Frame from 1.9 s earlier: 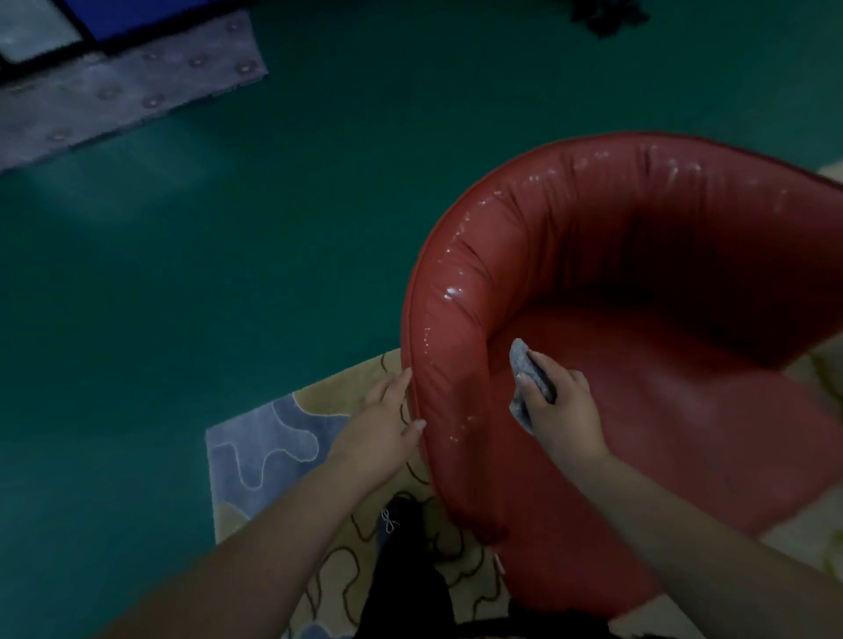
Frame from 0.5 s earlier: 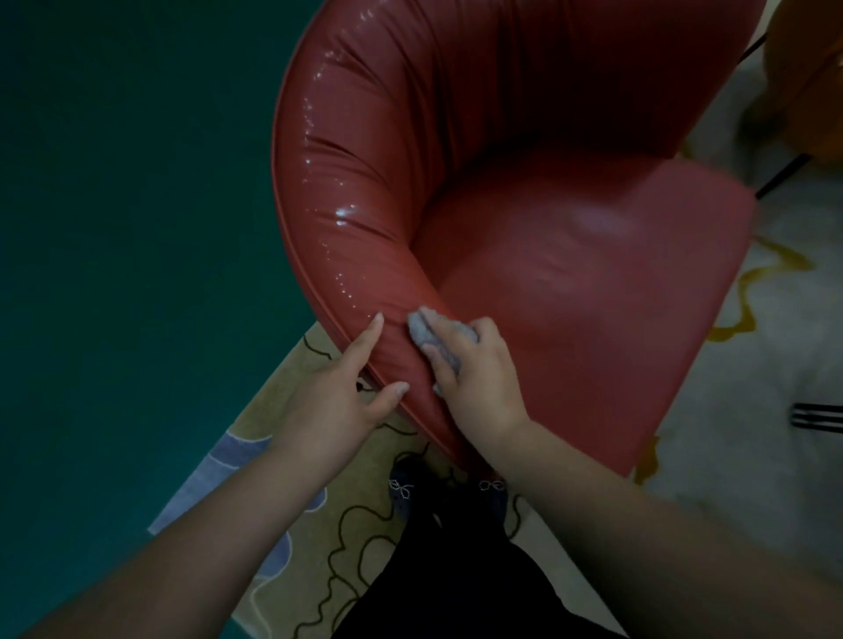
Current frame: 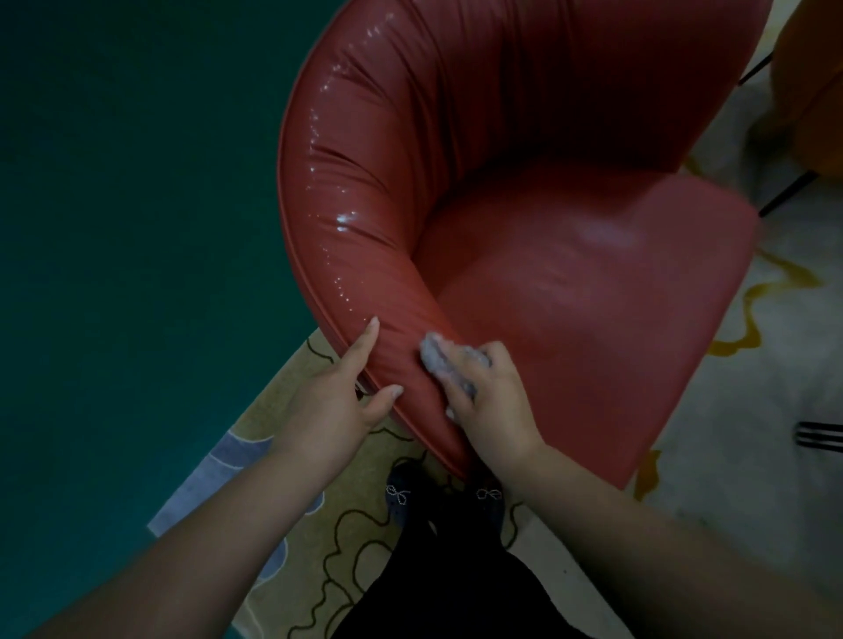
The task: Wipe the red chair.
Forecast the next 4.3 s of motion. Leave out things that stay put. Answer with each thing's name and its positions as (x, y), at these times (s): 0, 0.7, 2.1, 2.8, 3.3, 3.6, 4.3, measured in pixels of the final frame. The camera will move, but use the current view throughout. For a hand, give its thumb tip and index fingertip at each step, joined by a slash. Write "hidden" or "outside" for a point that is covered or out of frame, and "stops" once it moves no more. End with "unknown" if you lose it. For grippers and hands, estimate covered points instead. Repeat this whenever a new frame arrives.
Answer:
small grey cleaning cloth: (450, 364) (373, 276) (344, 214) (330, 187) (346, 211) (347, 209) (334, 212)
left hand: (402, 385)/(375, 313) (377, 364)/(309, 297) (326, 270)/(284, 193) (310, 241)/(286, 159) (311, 244)/(284, 160) (311, 241)/(277, 157) (311, 239)/(272, 154)
right hand: (443, 367)/(438, 327) (367, 282)/(358, 250) (353, 238)/(319, 196) (332, 215)/(304, 172) (339, 211)/(346, 160) (336, 211)/(349, 180) (323, 243)/(339, 168)

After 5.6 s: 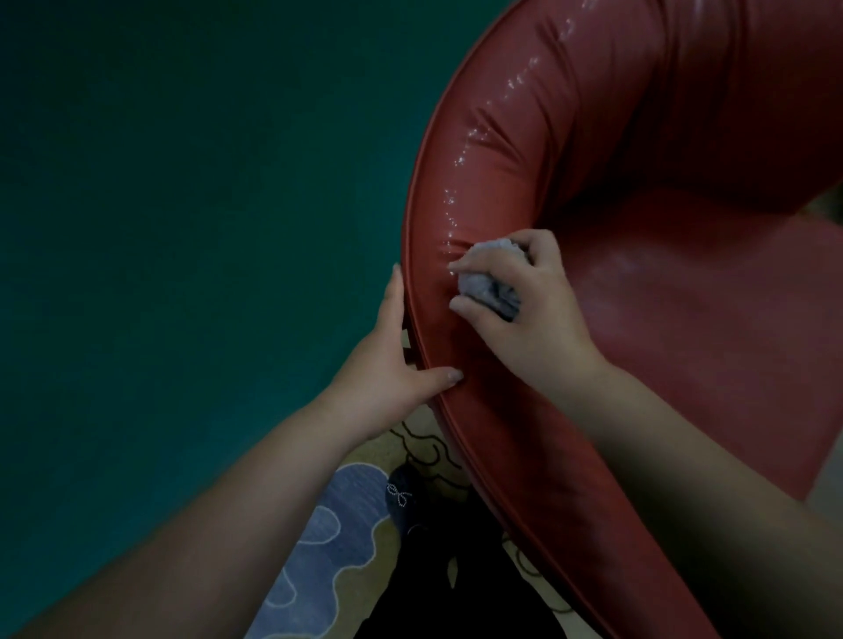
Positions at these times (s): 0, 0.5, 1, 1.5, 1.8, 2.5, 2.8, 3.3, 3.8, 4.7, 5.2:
small grey cleaning cloth: (491, 279) (484, 273) (446, 268) (467, 240) (472, 199) (514, 192) (504, 161) (537, 155) (551, 113) (585, 28) (575, 9)
left hand: (461, 373)/(405, 255) (459, 373)/(403, 258) (462, 369)/(392, 238) (452, 332)/(400, 196) (448, 304)/(401, 173) (446, 256)/(423, 121) (453, 221)/(430, 90) (472, 192)/(455, 59) (490, 175)/(469, 40) (527, 87)/outside (535, 54)/outside
right hand: (449, 306)/(455, 266) (445, 283)/(463, 253) (423, 275)/(432, 246) (447, 243)/(460, 219) (450, 204)/(465, 170) (500, 186)/(518, 162) (489, 160)/(506, 144) (521, 158)/(536, 133) (540, 109)/(563, 81) (571, 29)/(597, 2) (558, 8)/outside

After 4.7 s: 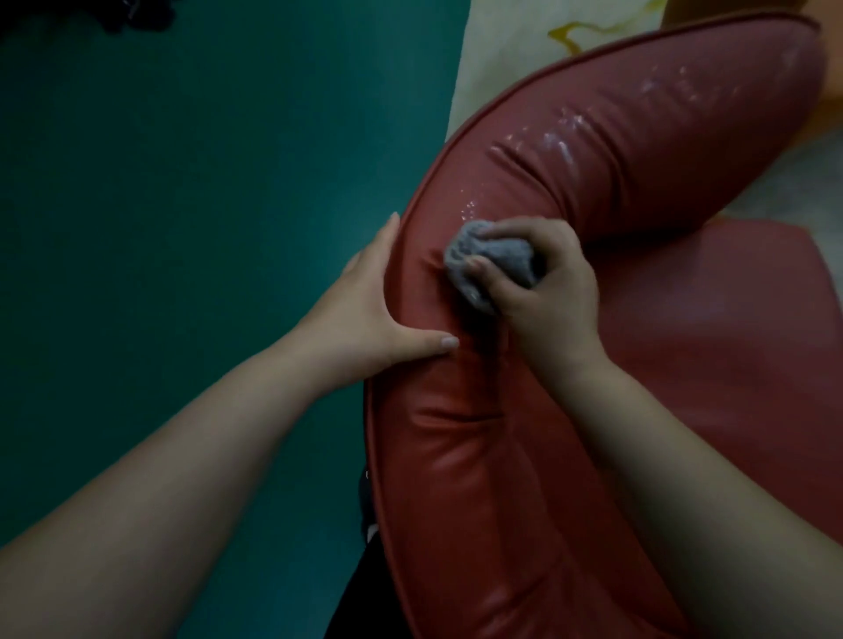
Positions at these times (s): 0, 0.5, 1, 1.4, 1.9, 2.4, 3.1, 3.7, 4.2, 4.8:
small grey cleaning cloth: (487, 262) (456, 229) (506, 276) (518, 276) (542, 251) (503, 189) (555, 191) (579, 164) (555, 173) (609, 195)
left hand: (456, 348)/(396, 211) (445, 307)/(426, 166) (439, 299)/(430, 154) (444, 293)/(431, 152) (457, 284)/(432, 148) (464, 239)/(458, 115) (477, 203)/(501, 85) (497, 193)/(523, 66) (497, 174)/(522, 60) (519, 189)/(529, 59)
right hand: (470, 264)/(488, 237) (438, 233)/(455, 205) (484, 274)/(499, 250) (490, 284)/(502, 256) (518, 252)/(536, 222) (483, 190)/(502, 164) (539, 192)/(556, 165) (550, 162)/(576, 137) (531, 181)/(548, 153) (589, 189)/(617, 171)

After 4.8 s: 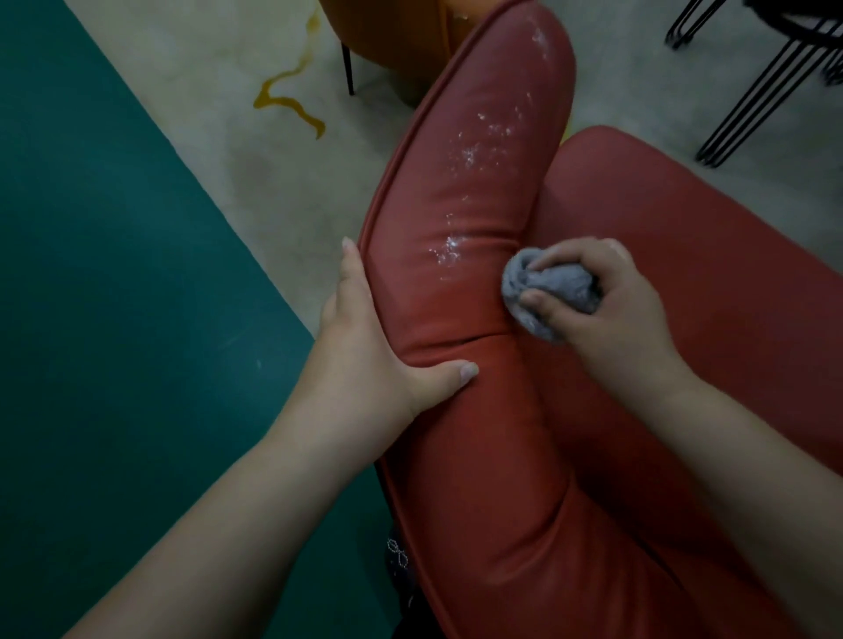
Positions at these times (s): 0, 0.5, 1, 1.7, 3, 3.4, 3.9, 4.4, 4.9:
small grey cleaning cloth: (548, 290) (455, 210) (464, 177) (544, 156) (566, 98) (566, 65) (573, 42) (574, 68) (537, 57)
left hand: (480, 376)/(348, 229) (488, 340)/(357, 201) (505, 288)/(385, 146) (502, 257)/(409, 116) (529, 150)/(465, 24) (530, 141)/(459, 26) (529, 140)/(453, 35) stops
right hand: (519, 294)/(535, 264) (427, 221)/(442, 183) (448, 181)/(463, 137) (522, 151)/(539, 120) (557, 85)/(573, 65) (558, 46)/(569, 36) (567, 22)/(574, 6) (567, 48)/(574, 37) (526, 46)/(533, 28)

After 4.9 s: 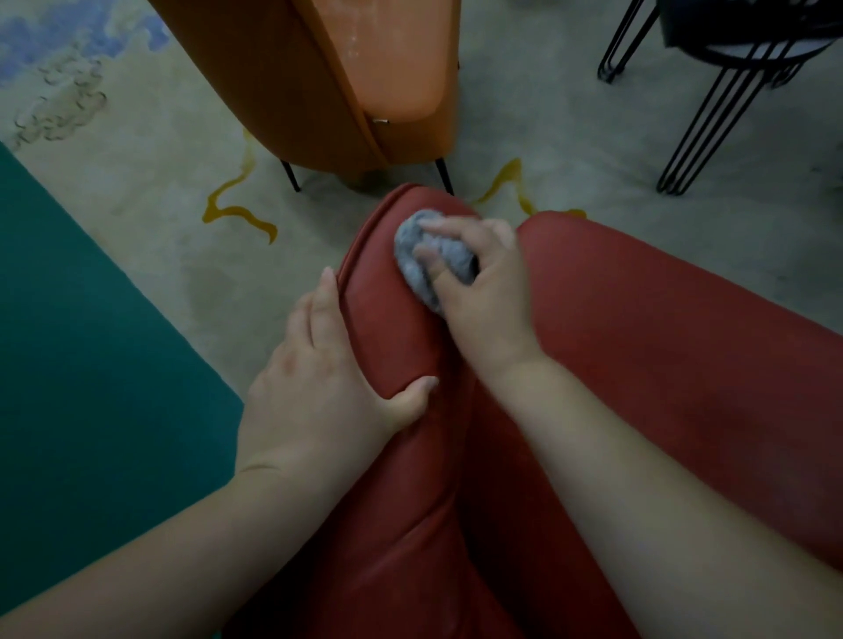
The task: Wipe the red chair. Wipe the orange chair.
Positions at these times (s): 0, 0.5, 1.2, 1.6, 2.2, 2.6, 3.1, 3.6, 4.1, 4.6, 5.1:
small grey cleaning cloth: (433, 258) (400, 254) (474, 352) (462, 567) outside outside outside outside outside outside outside
left hand: (440, 384)/(330, 267) (439, 385)/(326, 268) (435, 384)/(326, 261) (435, 378)/(325, 266) (296, 630)/(296, 436) outside/(113, 561) outside outside outside outside outside
right hand: (417, 251)/(422, 227) (383, 250)/(384, 225) (464, 338)/(466, 315) (444, 540)/(439, 525) outside outside outside outside outside outside outside

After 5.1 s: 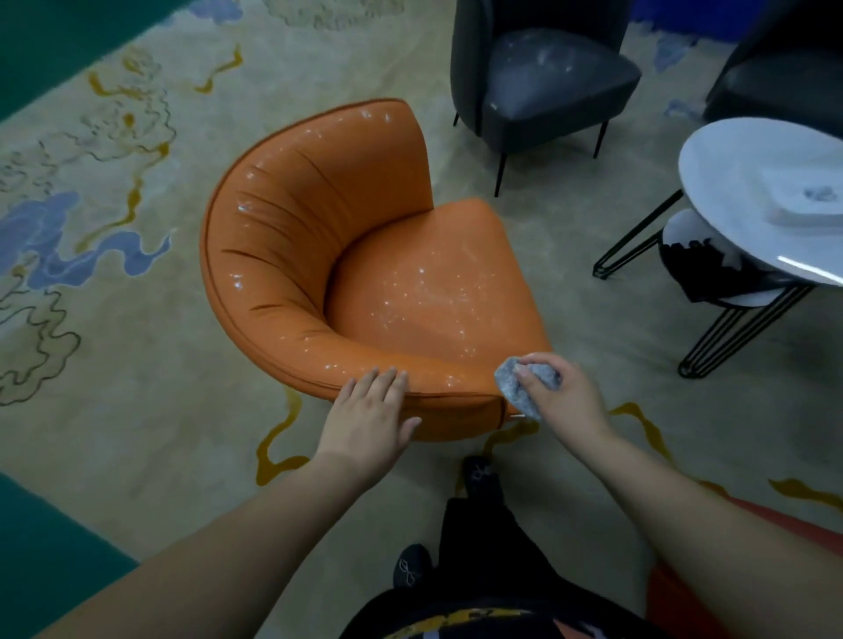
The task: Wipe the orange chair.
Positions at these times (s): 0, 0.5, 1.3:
small grey cleaning cloth: (526, 383) (492, 318) (505, 271)
left hand: (418, 410)/(403, 362) (413, 354)/(392, 320) (460, 299)/(433, 290)
right hand: (515, 368)/(517, 365) (481, 309)/(480, 305) (494, 267)/(491, 264)

